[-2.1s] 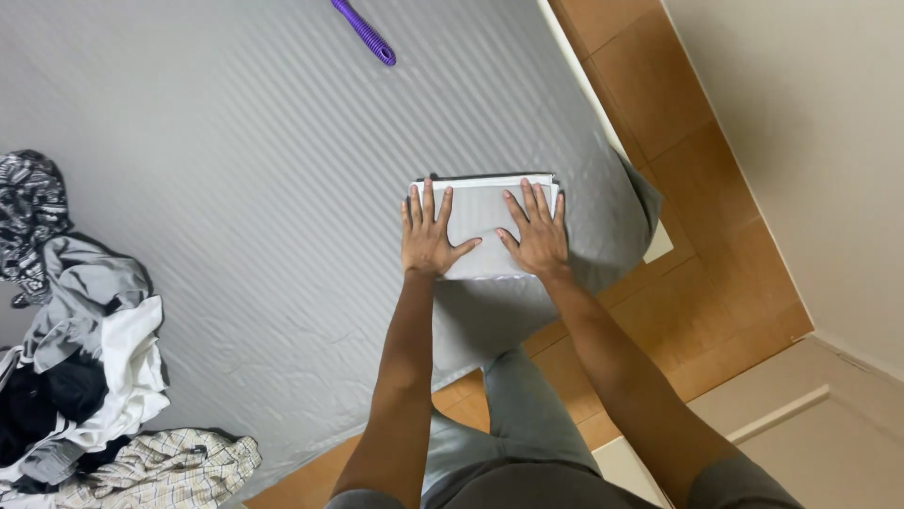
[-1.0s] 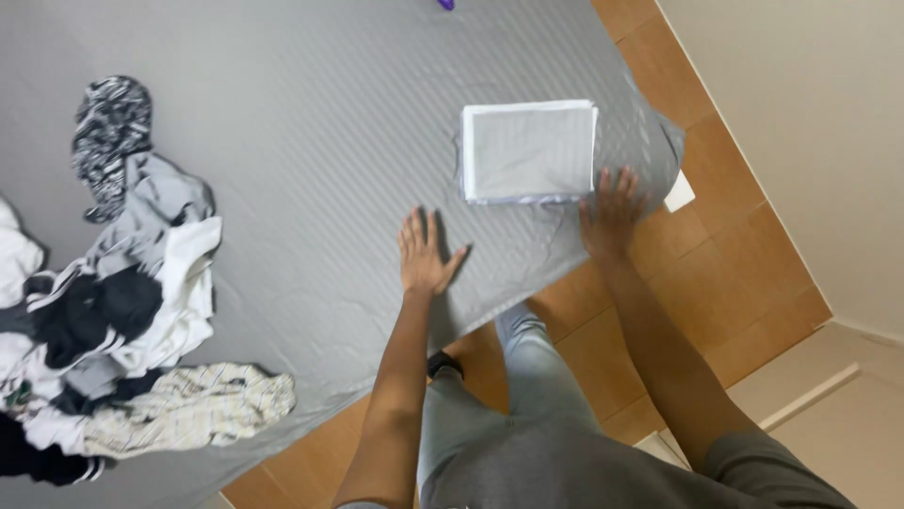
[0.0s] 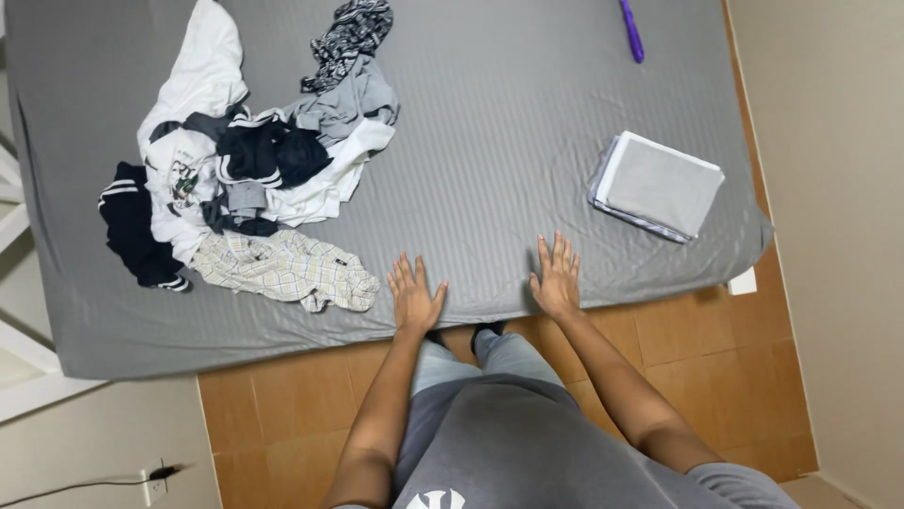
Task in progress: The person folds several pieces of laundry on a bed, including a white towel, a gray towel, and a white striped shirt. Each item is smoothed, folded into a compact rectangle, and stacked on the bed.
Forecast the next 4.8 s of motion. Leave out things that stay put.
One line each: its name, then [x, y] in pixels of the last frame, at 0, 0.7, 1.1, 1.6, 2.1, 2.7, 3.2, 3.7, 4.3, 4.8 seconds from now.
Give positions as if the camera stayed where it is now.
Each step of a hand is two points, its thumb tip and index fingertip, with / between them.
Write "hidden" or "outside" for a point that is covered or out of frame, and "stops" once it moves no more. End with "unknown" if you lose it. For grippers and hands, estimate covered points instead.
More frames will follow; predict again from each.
beige plaid shirt: [282, 269] [282, 269] [282, 252] [313, 199] [328, 151] [364, 190] [325, 171] [380, 91] [436, 194] [422, 200]
white striped pillowcase: [336, 181] [336, 181] [336, 181] [336, 181] [336, 181] [336, 181] [336, 181] [336, 181] [346, 140] [295, 112]
white printed T-shirt: [184, 181] [184, 181] [184, 181] [226, 163] [239, 136] [257, 151] [242, 139] [160, 99] stops
dark gray garment: [198, 127] [198, 127] [198, 127] [188, 188] [202, 182] [206, 181] [213, 188] [213, 157] stops
left hand: [446, 283]/[415, 256] [308, 220]/[286, 199] [226, 215]/[178, 201] [265, 215]/[253, 205] [286, 189]/[280, 189] [252, 175]/[199, 168] [264, 181]/[227, 177] [295, 251]/[279, 227] [330, 172]/[325, 190] [262, 88]/[273, 79]
right hand: [532, 276]/[543, 235] [369, 248]/[368, 208] [303, 249]/[297, 233] [350, 163]/[351, 156] [278, 175]/[301, 126] [338, 213]/[352, 203] [309, 153]/[323, 141] [403, 50]/[385, 28] [449, 181]/[436, 169] [427, 183]/[415, 175]

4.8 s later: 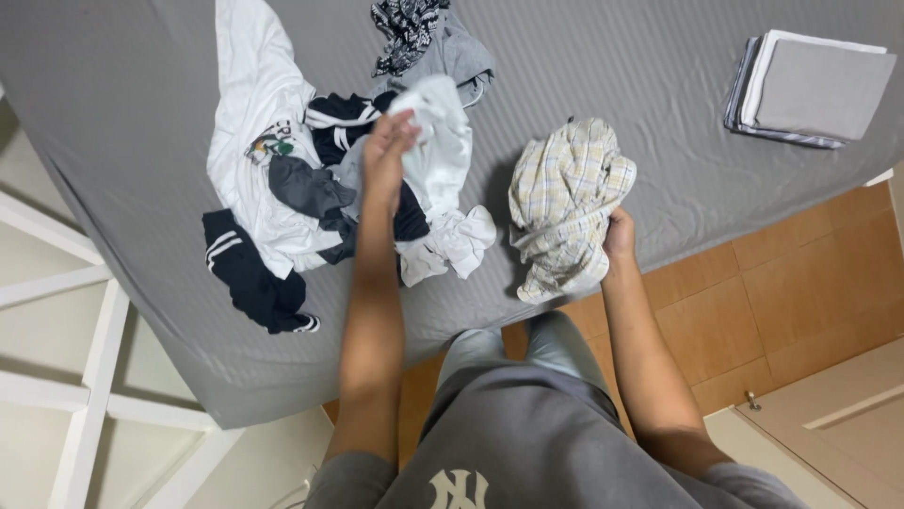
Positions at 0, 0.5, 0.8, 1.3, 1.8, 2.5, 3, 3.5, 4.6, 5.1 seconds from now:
beige plaid shirt: [568, 205] [532, 132] stops
white striped pillowcase: [435, 141] [474, 184] [538, 322] outside outside [452, 292] [434, 243] [485, 333] [460, 379] [510, 441]
large white striped cloth: [254, 78] [254, 78] [254, 78] [254, 78] [254, 78] [254, 78] [242, 55] [415, 89] [479, 228] [459, 187]
white printed T-shirt: [271, 153] [271, 153] [271, 153] [271, 153] [271, 153] [271, 153] [271, 153] [271, 153] [243, 113] [328, 188]
left hand: [409, 128]/[413, 110] [538, 273]/[517, 218] [669, 330]/[682, 259] [801, 408]/[772, 393] [726, 407]/[706, 388] [267, 157]/[267, 158] [248, 94]/[250, 92] [397, 96]/[375, 62] [300, 163]/[286, 137] [426, 233]/[405, 224]
right hand: [603, 198]/[581, 188] [602, 178]/[553, 127] [667, 243]/[656, 244] [813, 445]/[819, 414] outside/[899, 437] [509, 300]/[501, 289] [498, 296]/[490, 281] [548, 322]/[538, 310] [531, 348]/[521, 336] [590, 383]/[578, 363]

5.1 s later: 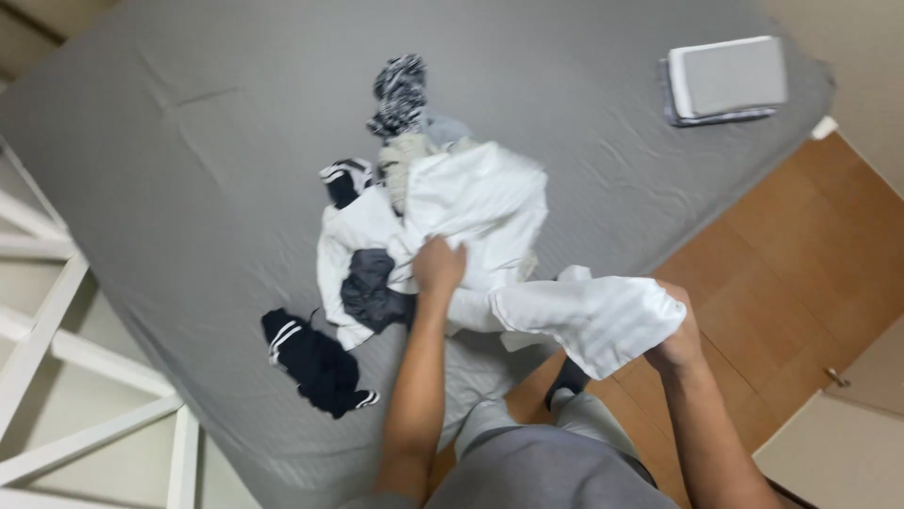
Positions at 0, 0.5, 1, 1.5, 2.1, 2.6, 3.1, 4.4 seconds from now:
white striped pillowcase: [586, 318] [744, 342] [857, 227] [900, 155] [821, 140] [810, 85] [725, 25] [606, 183]
large white striped cloth: [480, 205] [494, 211] [494, 211] [494, 211] [438, 239] [389, 232] stops
left hand: [465, 245]/[445, 247] [747, 329]/[781, 272] [770, 88]/[778, 89] outside/[901, 109] [491, 211]/[475, 226] [728, 135]/[720, 55] outside [532, 298]/[532, 293]
right hand: [638, 296]/[622, 288] [788, 300]/[782, 290] outside outside [893, 111]/[876, 102] [876, 44]/[860, 32] outside [723, 267]/[717, 265]

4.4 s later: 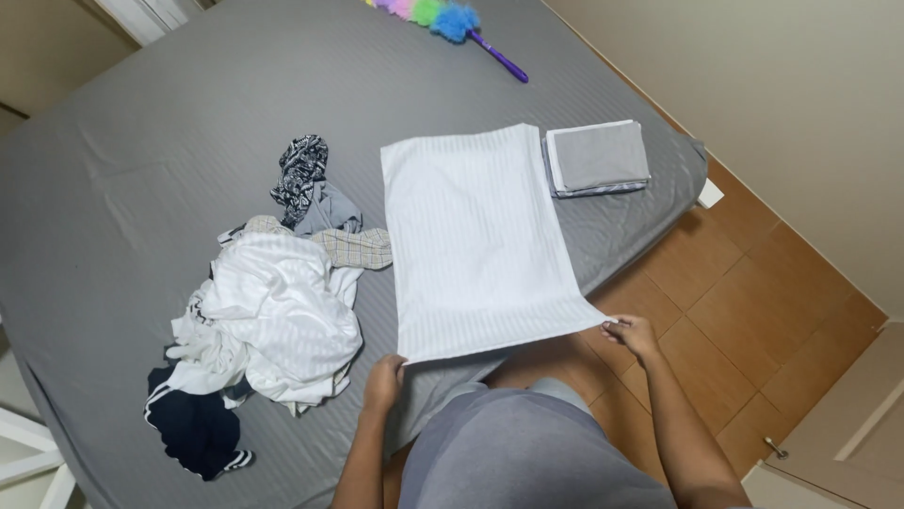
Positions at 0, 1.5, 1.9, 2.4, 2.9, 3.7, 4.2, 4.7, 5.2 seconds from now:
white striped pillowcase: [477, 243] [492, 242] [481, 224] [461, 236] [463, 244] [466, 259] [452, 181] [436, 114] [460, 158]
left hand: [401, 365]/[402, 359] [392, 285]/[394, 284] [378, 221]/[379, 221] [367, 208]/[369, 208] [371, 203]/[371, 204] [371, 224]/[368, 224] [341, 161]/[338, 149] [260, 73]/[260, 63] [254, 85]/[261, 72]
right hand: [605, 322]/[602, 319] [640, 265]/[633, 260] [597, 196]/[595, 193] [534, 168]/[535, 166] [525, 173]/[525, 170] [536, 186]/[538, 181] [568, 154]/[570, 150] [616, 92]/[617, 88] [673, 55]/[676, 49]

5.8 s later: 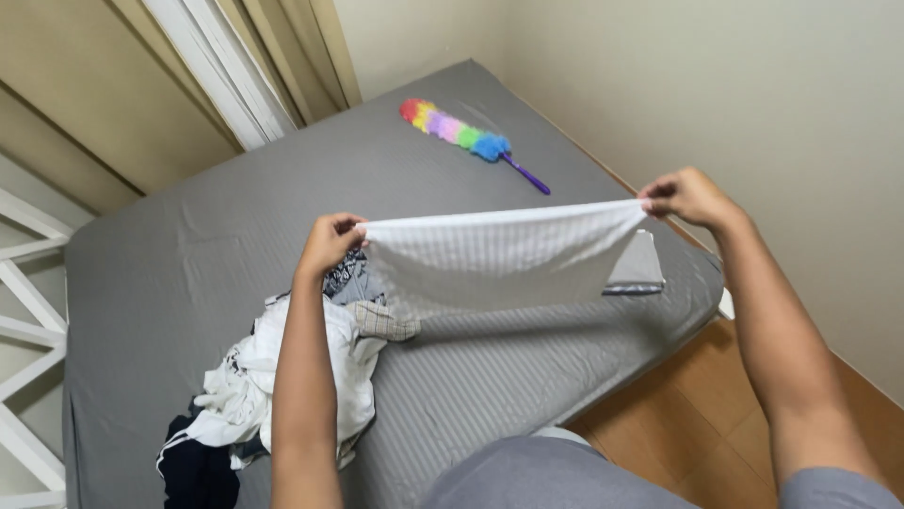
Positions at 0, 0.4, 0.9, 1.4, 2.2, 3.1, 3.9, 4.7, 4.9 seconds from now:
white striped pillowcase: [501, 259] [500, 241] [513, 357] [496, 374] [496, 374] [510, 388] [510, 394] [505, 373] [512, 369]
left hand: [364, 231]/[369, 227] [371, 266]/[372, 257] [426, 430]/[427, 424] [444, 368]/[435, 352] [471, 382]/[454, 361] [431, 457]/[429, 466] [428, 473]/[432, 479] [452, 456]/[450, 461] [501, 449]/[495, 449]
right hand: [644, 205]/[640, 202] [633, 225]/[632, 218] [621, 406]/[618, 401] [502, 366]/[501, 349] [484, 383]/[486, 361] [611, 433]/[616, 441] [465, 376]/[468, 364] [442, 337]/[441, 333] [498, 327]/[498, 318]

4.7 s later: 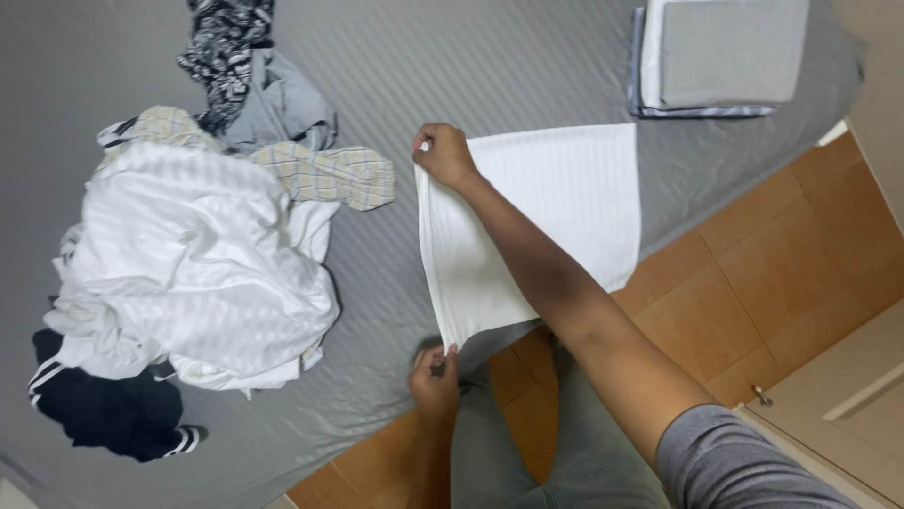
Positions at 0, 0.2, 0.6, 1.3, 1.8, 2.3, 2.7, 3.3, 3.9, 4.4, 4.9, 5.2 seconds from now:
white striped pillowcase: [530, 226] [545, 227] [561, 231] [579, 229] [566, 222] [557, 212] [547, 217] [555, 226] [560, 219] [553, 217] [551, 215] [522, 155]
left hand: [452, 346]/[448, 349] [526, 350]/[518, 350] [629, 330]/[625, 327] [543, 156]/[535, 136] [514, 155]/[496, 144] [539, 268]/[502, 251] [549, 309]/[516, 278] [517, 295]/[505, 299] [515, 311]/[516, 321] [515, 306]/[517, 319] [504, 307]/[509, 314] [425, 275]/[421, 272]
right hand: [420, 155]/[419, 147] [518, 142]/[521, 124] [610, 143]/[614, 138] [622, 140]/[625, 138] [628, 151]/[632, 144] [599, 282]/[608, 280] [600, 290]/[602, 295] [611, 283]/[617, 277] [482, 157]/[491, 147] [490, 125]/[494, 130] [509, 135]/[515, 123] [625, 48]/[629, 36]

